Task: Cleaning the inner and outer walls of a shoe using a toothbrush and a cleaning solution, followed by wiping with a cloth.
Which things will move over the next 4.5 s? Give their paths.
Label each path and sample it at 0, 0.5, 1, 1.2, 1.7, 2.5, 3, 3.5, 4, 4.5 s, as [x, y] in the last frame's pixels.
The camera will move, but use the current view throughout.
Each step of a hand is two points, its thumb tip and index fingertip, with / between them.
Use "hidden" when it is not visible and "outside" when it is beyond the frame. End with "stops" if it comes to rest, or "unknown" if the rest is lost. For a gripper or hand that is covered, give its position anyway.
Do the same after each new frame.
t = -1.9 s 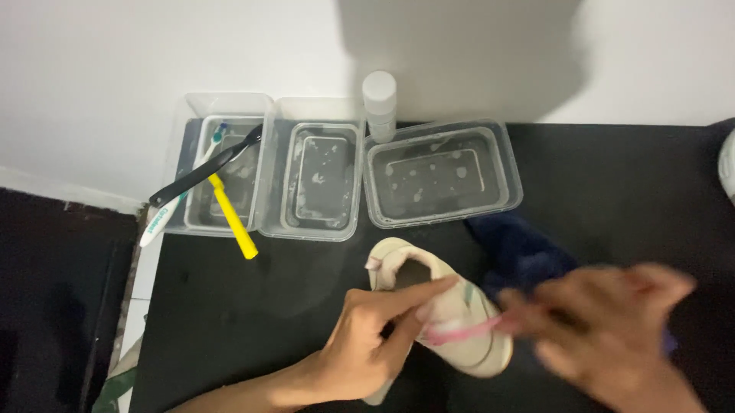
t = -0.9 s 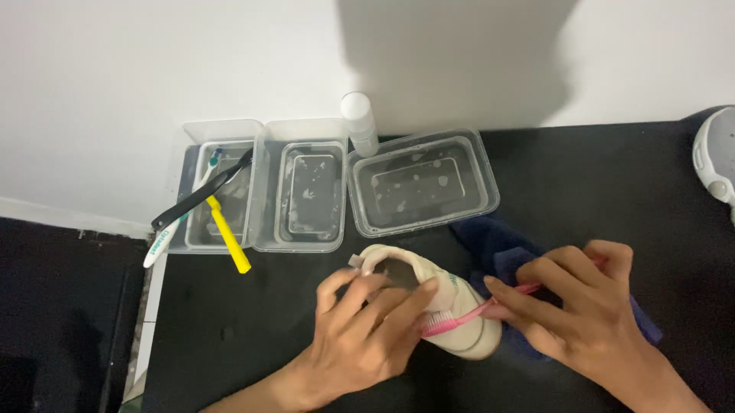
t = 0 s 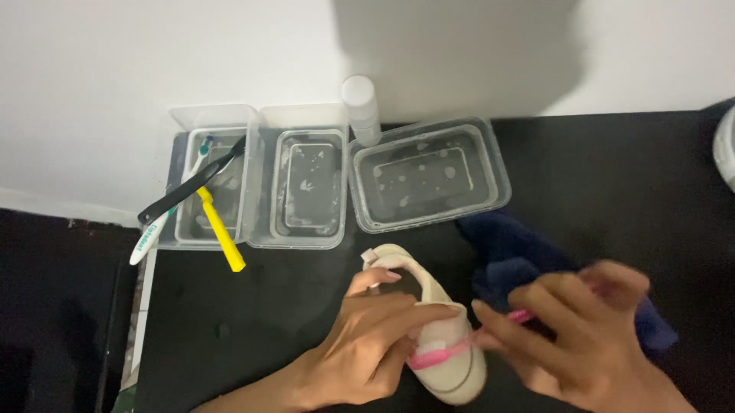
small cream-white shoe: [430, 321] [420, 321] [409, 331] [409, 329] [419, 325] [416, 323] [426, 317] [428, 324] [428, 326] [434, 317]
pink toothbrush: [488, 330] [480, 338] [483, 341] [483, 338] [496, 332] [494, 343] [502, 338] [575, 288] [505, 343] [508, 327]
left hand: [402, 332]/[453, 310] [400, 325]/[451, 311] [399, 315]/[434, 278] [400, 315]/[435, 283] [410, 312]/[441, 311] [409, 313]/[445, 306] [417, 320]/[433, 300] [438, 372]/[435, 338] [418, 328]/[420, 325] [405, 313]/[416, 303]
right hand: [492, 345]/[489, 306] [496, 329]/[488, 315] [477, 334]/[492, 313] [480, 335]/[490, 311] [493, 349]/[501, 314] [493, 342]/[498, 312] [491, 347]/[497, 313] [610, 318]/[592, 246] [490, 339]/[501, 311] [501, 329]/[514, 303]

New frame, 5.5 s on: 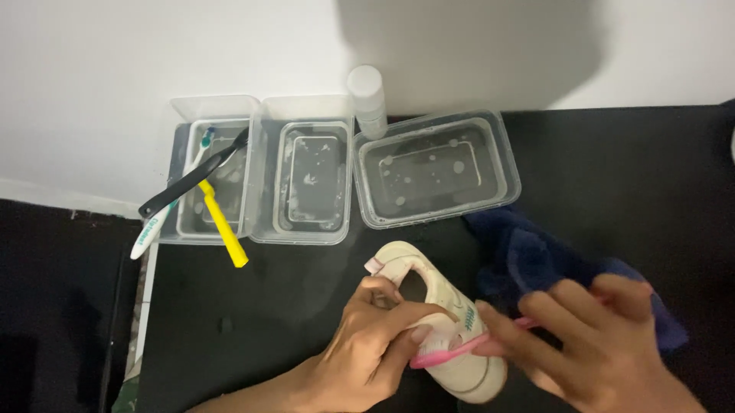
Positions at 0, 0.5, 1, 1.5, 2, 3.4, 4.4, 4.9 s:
pink toothbrush: [489, 340] [488, 337] [492, 330] [493, 334] [501, 332] [576, 202] [463, 342] [492, 390]
dark blue cloth: [549, 273] [549, 273] [549, 273] [549, 273] [549, 273] [549, 273] [570, 294] [560, 291]
left hand: [420, 326]/[445, 315] [421, 325]/[451, 317] [416, 327]/[455, 310] [421, 323]/[460, 314] [421, 322]/[459, 309] [421, 316]/[460, 303] [432, 359]/[465, 326] [438, 375]/[463, 292]
right hand: [485, 340]/[488, 306] [486, 336]/[491, 297] [475, 324]/[498, 302] [489, 330]/[498, 306] [499, 328]/[516, 299] [554, 294]/[600, 193] [451, 346]/[463, 274] [455, 348]/[442, 326]

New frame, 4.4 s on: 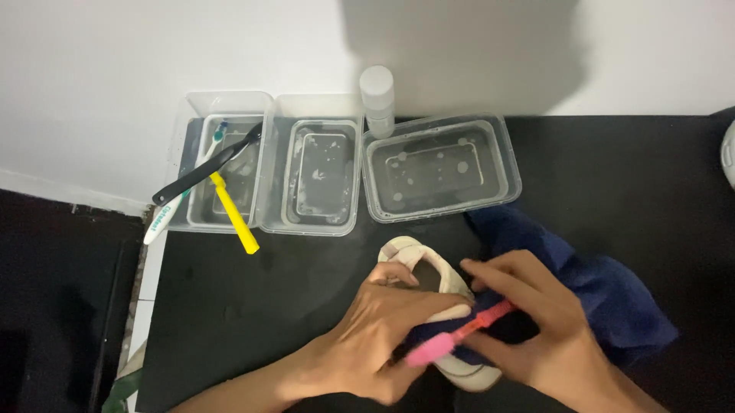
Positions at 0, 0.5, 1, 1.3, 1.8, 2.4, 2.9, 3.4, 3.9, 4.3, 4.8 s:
pink toothbrush: [465, 330] [492, 380] [511, 399] [522, 383] [550, 321] [497, 374] [527, 362] [528, 327] [531, 331] [535, 331] [580, 319]
dark blue cloth: [568, 285] [560, 284] [560, 287] [567, 281] [558, 280] [557, 280] [543, 276] [545, 294] [546, 290] [542, 293] [551, 287]
left hand: [437, 343]/[468, 313] [443, 355]/[467, 282] [461, 354]/[468, 300] [446, 329]/[463, 309] [435, 316]/[460, 294] [449, 335]/[469, 304] [458, 348]/[474, 309] [454, 356]/[464, 308] [433, 320]/[462, 312] [436, 323]/[475, 317] [427, 324]/[464, 317]
right hand: [453, 335]/[466, 266] [456, 339]/[444, 318] [496, 368]/[484, 353] [471, 389]/[493, 341] [464, 357]/[450, 345] [439, 351]/[472, 341] [476, 363]/[471, 351] [473, 380]/[459, 366] [460, 361]/[434, 355] [467, 344]/[439, 334] [556, 319]/[553, 325]

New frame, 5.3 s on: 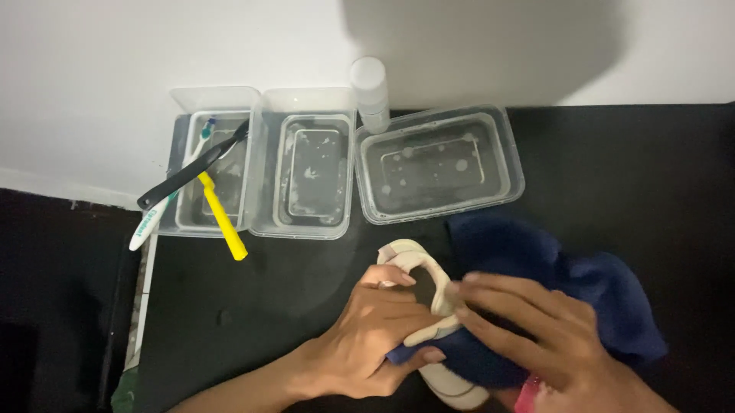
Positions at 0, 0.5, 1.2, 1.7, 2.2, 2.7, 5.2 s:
pink toothbrush: [531, 390] [520, 394] [623, 377] [516, 363] [549, 359] [523, 384] [496, 184]
dark blue cloth: [557, 285] [554, 292] [561, 267] [555, 289] [553, 295] [547, 282] [516, 285]
left hand: [442, 352]/[457, 323] [436, 340]/[457, 323] [432, 344]/[432, 344] [421, 347]/[414, 351] [407, 377]/[463, 323] [434, 352]/[440, 349] [367, 307]/[376, 282]
right hand: [483, 388]/[455, 318] [457, 360]/[450, 322] [581, 302]/[610, 264] [461, 342]/[437, 352] [488, 369]/[450, 371] [476, 358]/[467, 335] [480, 269]/[509, 200]

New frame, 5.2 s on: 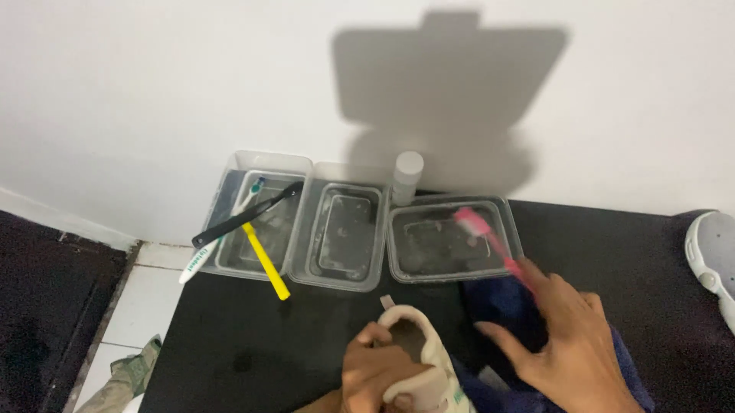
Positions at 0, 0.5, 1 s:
small cream-white shoe: [427, 373] [444, 371] [452, 367]
pink toothbrush: [503, 252] [524, 242] [501, 279]
dark blue cloth: [523, 338] [586, 365] [627, 336]
left hand: [380, 357]/[388, 334] [452, 395]/[468, 364] [456, 394]/[462, 355]
right hand: [489, 325]/[514, 266] [564, 284]/[546, 252] [539, 302]/[522, 277]

